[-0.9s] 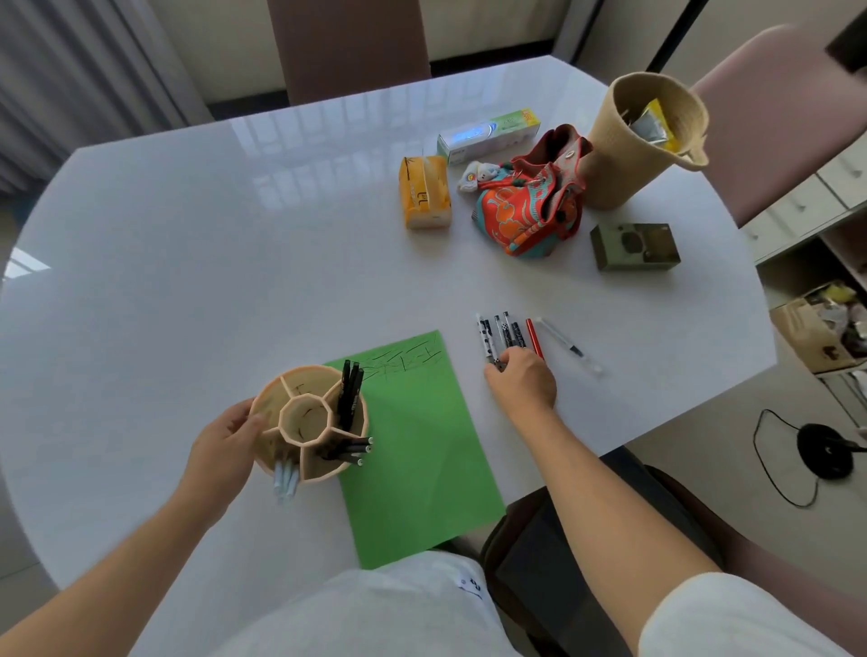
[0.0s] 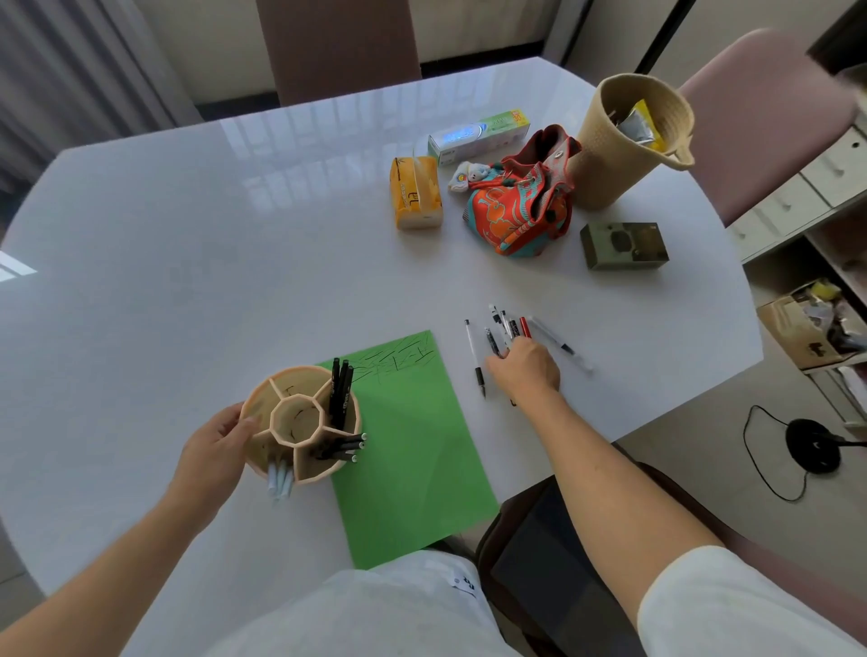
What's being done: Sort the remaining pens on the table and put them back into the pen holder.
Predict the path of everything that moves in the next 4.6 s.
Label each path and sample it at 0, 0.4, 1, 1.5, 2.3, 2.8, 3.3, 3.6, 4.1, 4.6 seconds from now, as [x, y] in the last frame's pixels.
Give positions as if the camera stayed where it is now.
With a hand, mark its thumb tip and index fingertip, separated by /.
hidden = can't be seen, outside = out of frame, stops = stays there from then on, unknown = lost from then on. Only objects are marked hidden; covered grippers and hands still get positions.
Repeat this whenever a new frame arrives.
bunch of black and white pens: [508, 329] [522, 332] [397, 333] [276, 333] [276, 424] stops
clear pen with black grip: [475, 358] [411, 371] [411, 371] [411, 371] [411, 371] [411, 371] [396, 382] [344, 320] [324, 373] [337, 387]
clear pen with black grip: [494, 348] [485, 349] [485, 349] [485, 349] [485, 349] [463, 344] [404, 354] [364, 309] [329, 368] [329, 384]
left hand: [252, 417]/[269, 408] [255, 415]/[271, 406] [250, 404]/[260, 395] [245, 401]/[264, 398] [243, 406]/[261, 401] [244, 410]/[261, 408] [237, 424]/[249, 418] [240, 419]/[249, 415] [222, 440]/[235, 421] [240, 454]/[252, 428]
right hand: [499, 357]/[508, 362] [526, 357]/[536, 355] [413, 326]/[407, 318] [335, 329]/[322, 320] [378, 333]/[365, 339] [462, 348]/[468, 341] [409, 360]/[416, 369] [364, 314]/[363, 314] [345, 363]/[344, 353] [537, 358]/[545, 354]

